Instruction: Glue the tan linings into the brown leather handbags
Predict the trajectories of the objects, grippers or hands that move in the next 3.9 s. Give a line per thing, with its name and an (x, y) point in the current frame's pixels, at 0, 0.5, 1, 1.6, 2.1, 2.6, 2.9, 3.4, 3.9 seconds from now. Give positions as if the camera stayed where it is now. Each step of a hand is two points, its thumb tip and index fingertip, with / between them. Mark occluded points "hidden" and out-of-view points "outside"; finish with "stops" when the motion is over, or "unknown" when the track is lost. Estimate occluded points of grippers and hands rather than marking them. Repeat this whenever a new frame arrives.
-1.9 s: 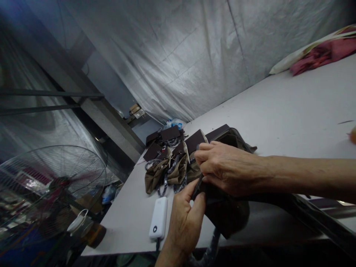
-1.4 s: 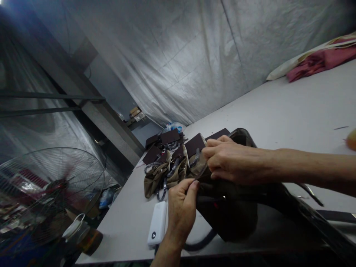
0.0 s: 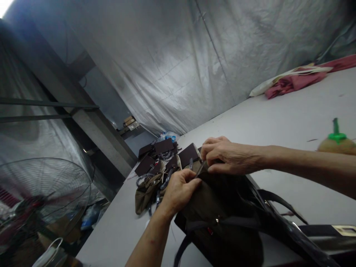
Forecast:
brown leather handbag with tan lining: (228, 211) (228, 211) (228, 212) (229, 212) (232, 213) (232, 213) (221, 214) (223, 203) (229, 201)
left hand: (202, 180)/(201, 182) (201, 182)/(200, 184) (202, 183)/(201, 185) (202, 182)/(202, 185) (210, 171)/(206, 171) (212, 167)/(209, 171) (196, 164)/(192, 171) (187, 177)/(186, 160) (196, 161)/(193, 163)
right hand: (209, 171)/(215, 172) (217, 162)/(218, 160) (215, 157)/(219, 158) (214, 156)/(211, 155) (218, 160)/(212, 162) (216, 163)/(209, 165) (206, 151)/(201, 153) unknown

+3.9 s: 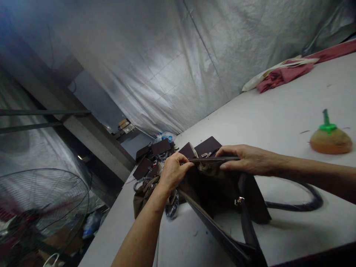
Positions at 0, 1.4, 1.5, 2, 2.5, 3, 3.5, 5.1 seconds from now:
brown leather handbag with tan lining: (225, 204) (232, 210) (232, 210) (234, 203) (234, 201) (238, 203) (239, 206) (236, 206)
left hand: (191, 164)/(188, 165) (187, 168)/(187, 171) (187, 168)/(188, 171) (191, 181)/(186, 167) (191, 174)/(186, 170) (190, 171)/(186, 173) (193, 173)/(191, 172) (191, 176)/(189, 174)
right hand: (222, 167)/(217, 164) (199, 165)/(201, 168) (196, 167)/(195, 169) (205, 160)/(203, 164) (209, 159)/(210, 165) (208, 160)/(209, 165) (201, 165)/(195, 167) (207, 162)/(211, 164)

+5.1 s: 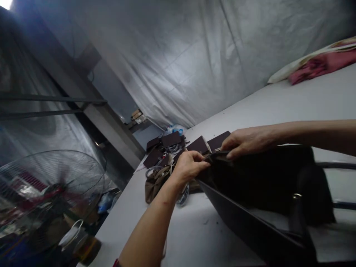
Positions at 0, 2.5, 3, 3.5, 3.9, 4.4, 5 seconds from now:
brown leather handbag with tan lining: (259, 200) (240, 204) (245, 204) stops
left hand: (207, 166)/(205, 164) (201, 188)/(199, 178) (201, 183)/(200, 182) (201, 184)/(199, 178) (199, 180)/(199, 179) (201, 181)/(201, 180) (199, 175)/(200, 179)
right hand: (227, 152)/(230, 156) (252, 138)/(246, 143) (218, 153)/(226, 150) (222, 150)/(225, 149) (228, 144)/(229, 147) unknown

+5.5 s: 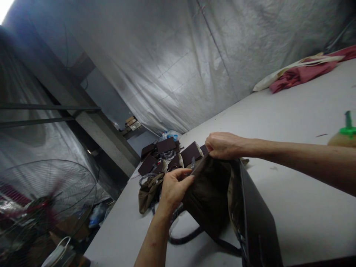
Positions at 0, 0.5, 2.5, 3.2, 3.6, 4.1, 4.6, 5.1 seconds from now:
brown leather handbag with tan lining: (233, 208) (233, 206) (234, 202) (245, 182) (239, 183) (237, 186) (237, 187) (243, 185)
left hand: (194, 177)/(194, 177) (199, 168)/(199, 173) (198, 170)/(204, 158) (209, 153)/(205, 156) (206, 152)/(203, 157) (204, 153)/(202, 157) (204, 152)/(202, 156) (202, 170)/(197, 157)

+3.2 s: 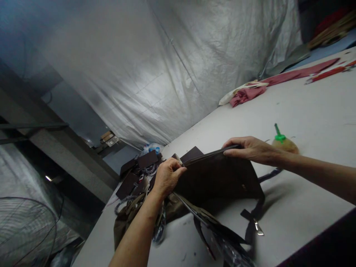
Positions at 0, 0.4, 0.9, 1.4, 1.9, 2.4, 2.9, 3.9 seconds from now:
brown leather handbag with tan lining: (217, 194) (213, 196) (212, 199) (212, 200) (217, 197) (216, 199) (217, 199) (218, 202)
left hand: (184, 168)/(181, 172) (182, 168)/(180, 173) (180, 168)/(179, 173) (181, 168)/(179, 172) (180, 187)/(175, 173) (178, 179)/(175, 173) (178, 177)/(176, 174) (176, 172)/(175, 175)
right hand: (223, 153)/(223, 154) (215, 152)/(215, 155) (196, 157)/(200, 159) (186, 162)/(188, 165) (189, 162)/(190, 166) (190, 160)/(193, 164) (190, 161)/(193, 165) (181, 168)/(181, 169)

